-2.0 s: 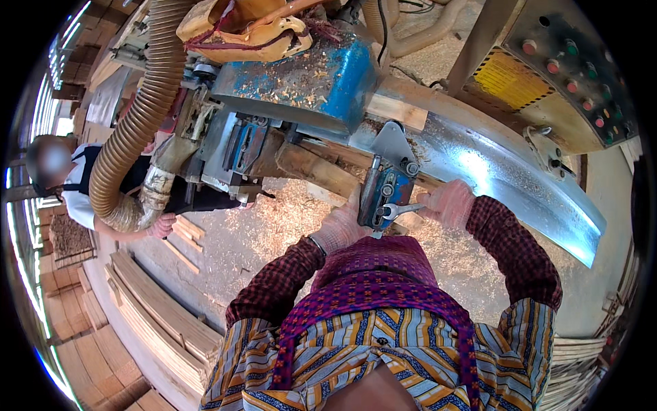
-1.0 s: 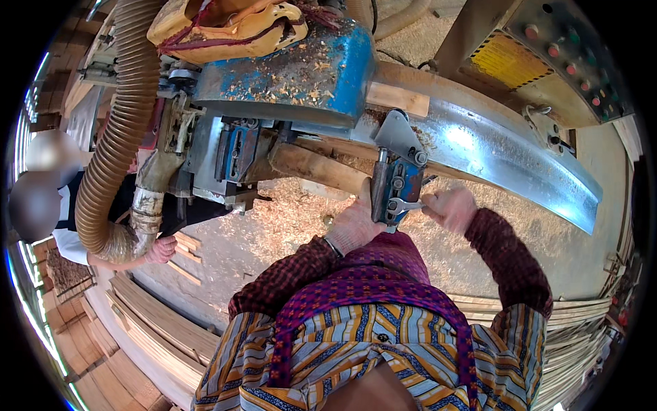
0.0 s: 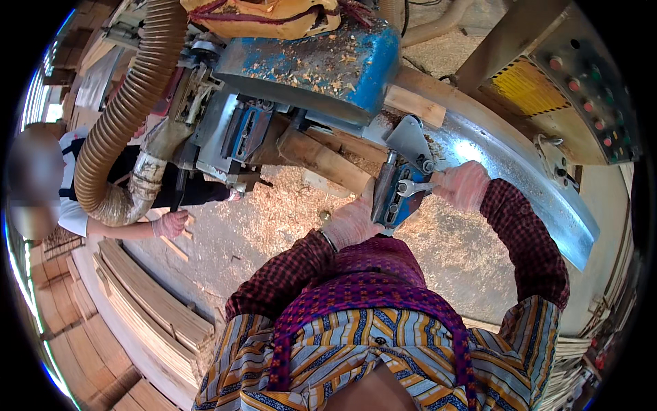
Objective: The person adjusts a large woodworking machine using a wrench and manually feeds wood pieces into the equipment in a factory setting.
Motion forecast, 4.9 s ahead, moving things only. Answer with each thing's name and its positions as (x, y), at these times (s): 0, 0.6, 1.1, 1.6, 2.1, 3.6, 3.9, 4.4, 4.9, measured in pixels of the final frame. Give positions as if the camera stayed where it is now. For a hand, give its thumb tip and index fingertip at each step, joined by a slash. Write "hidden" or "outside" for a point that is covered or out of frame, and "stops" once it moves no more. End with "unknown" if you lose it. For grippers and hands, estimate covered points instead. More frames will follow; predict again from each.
silver open-end wrench: (426, 186) (419, 233) (449, 184) (427, 184) (419, 252) (425, 190) (422, 198) (417, 206) (428, 188)
left hand: (382, 230)/(367, 179) (382, 226)/(366, 178) (382, 226)/(369, 173) (406, 232)/(399, 232) (403, 260)/(399, 245) (381, 231)/(364, 180) stops
right hand: (437, 191)/(442, 182) (416, 242)/(422, 234) (457, 177)/(433, 173) (420, 207)/(410, 190) (432, 252)/(438, 244) (437, 194)/(441, 186) (429, 207)/(435, 199) (423, 224)/(430, 212) (442, 196)/(446, 186)

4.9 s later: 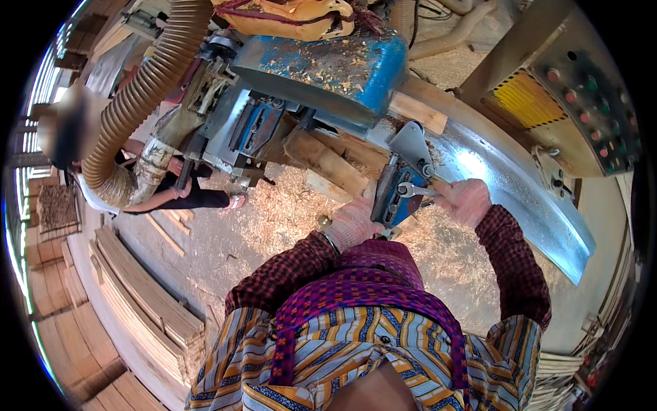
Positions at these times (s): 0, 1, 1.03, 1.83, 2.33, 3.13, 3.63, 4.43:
silver open-end wrench: (427, 192) (421, 197) (421, 196) (415, 203) (405, 225) (418, 199) (417, 201) (412, 209)
right hand: (440, 201)/(444, 191) (427, 204)/(438, 204) (427, 204)/(439, 205) (426, 207)/(439, 200) (405, 234)/(415, 238) (430, 203)/(436, 194) (427, 206)/(439, 195) (418, 215)/(429, 212)

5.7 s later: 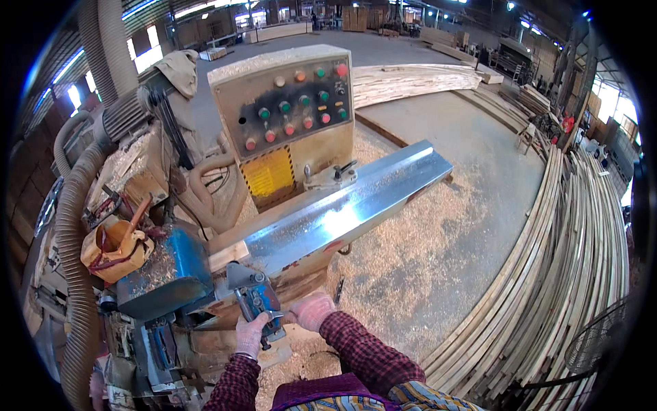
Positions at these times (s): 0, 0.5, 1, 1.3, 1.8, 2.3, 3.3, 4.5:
silver open-end wrench: (284, 314) (312, 293) (246, 237) (253, 232) (255, 238) (252, 239) hidden (266, 230)
left hand: (267, 316)/(262, 313) (275, 315)/(267, 312) (262, 313)/(247, 314) (239, 295)/(229, 299) (225, 261)/(229, 263) (228, 271)/(229, 272) (243, 258)/(248, 266) (235, 266)/(241, 267)
right hand: (287, 316)/(298, 312) (316, 297)/(321, 292) (249, 243)/(254, 248) (254, 244)/(258, 249) (254, 247)/(255, 250) (251, 250)/(251, 252) (266, 241)/(266, 244) (263, 241)/(267, 244)

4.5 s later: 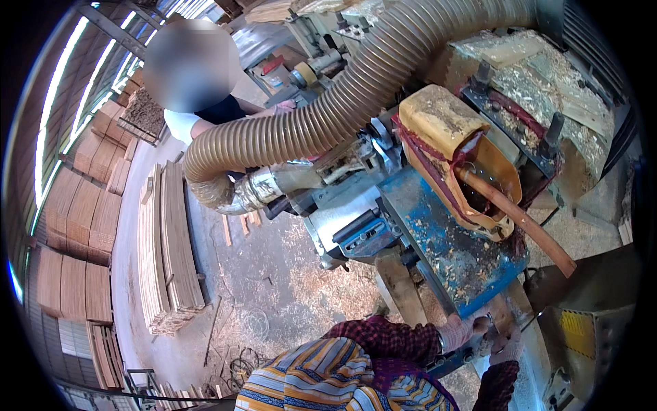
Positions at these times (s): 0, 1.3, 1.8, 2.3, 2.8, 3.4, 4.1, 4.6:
silver open-end wrench: (524, 327) hidden (455, 354) (408, 339) (367, 286) (373, 264) (373, 257) (381, 258)
short pale wooden block: (502, 317) (469, 374) (364, 335) (303, 295) (322, 213) (328, 208) hidden hidden
left hand: (485, 308)/(483, 314) (460, 371)/(485, 333) (369, 337)/(369, 327) (308, 292)/(309, 285) (327, 218)/(328, 200) (362, 245)/(378, 231) (372, 245)/(382, 241) (373, 245)/(383, 241)
right hand: (513, 325)/(509, 330) (489, 388)/(487, 376) (442, 369)/(441, 362) (404, 358)/(403, 345) (356, 300)/(364, 291) (361, 275)/(380, 258) (358, 263)/(382, 255) (367, 265)/(388, 257)

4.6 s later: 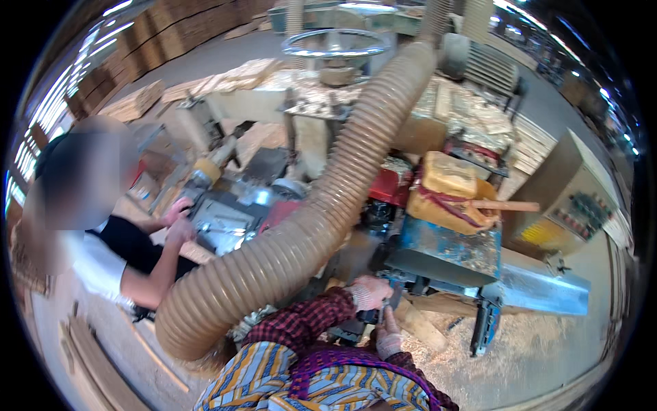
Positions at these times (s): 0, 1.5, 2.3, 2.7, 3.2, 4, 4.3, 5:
silver open-end wrench: (382, 312) (388, 319) (388, 306) (402, 316) (373, 321) (378, 315) (380, 314) (398, 293)
left hand: (378, 307)/(381, 298) (377, 300)/(385, 290) (372, 308)/(377, 299) (367, 304)/(376, 295) (368, 303)/(377, 296) (376, 303)/(379, 301) (375, 293)/(373, 286) (377, 303)/(374, 302)
right hand: (376, 325)/(386, 308) (386, 338)/(389, 320) (396, 314)/(384, 306) (406, 315)/(401, 307) (369, 334)/(377, 316) (365, 326)/(384, 314) (372, 328)/(388, 312) (406, 302)/(398, 289)

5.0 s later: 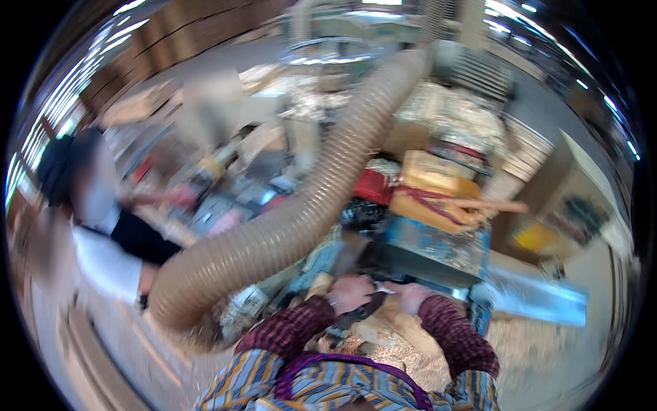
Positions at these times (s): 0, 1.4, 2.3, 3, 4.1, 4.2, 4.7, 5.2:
silver open-end wrench: (391, 290) (363, 325) (360, 316) (390, 310) (408, 299) (401, 318) (376, 343) (375, 323)
right hand: (399, 299)/(391, 286) (357, 336)/(371, 318) (348, 320)/(362, 304) (394, 317)/(391, 303) (414, 308)/(407, 295) (404, 324)/(401, 311) (377, 350)/(379, 338) (373, 335)/(379, 320)

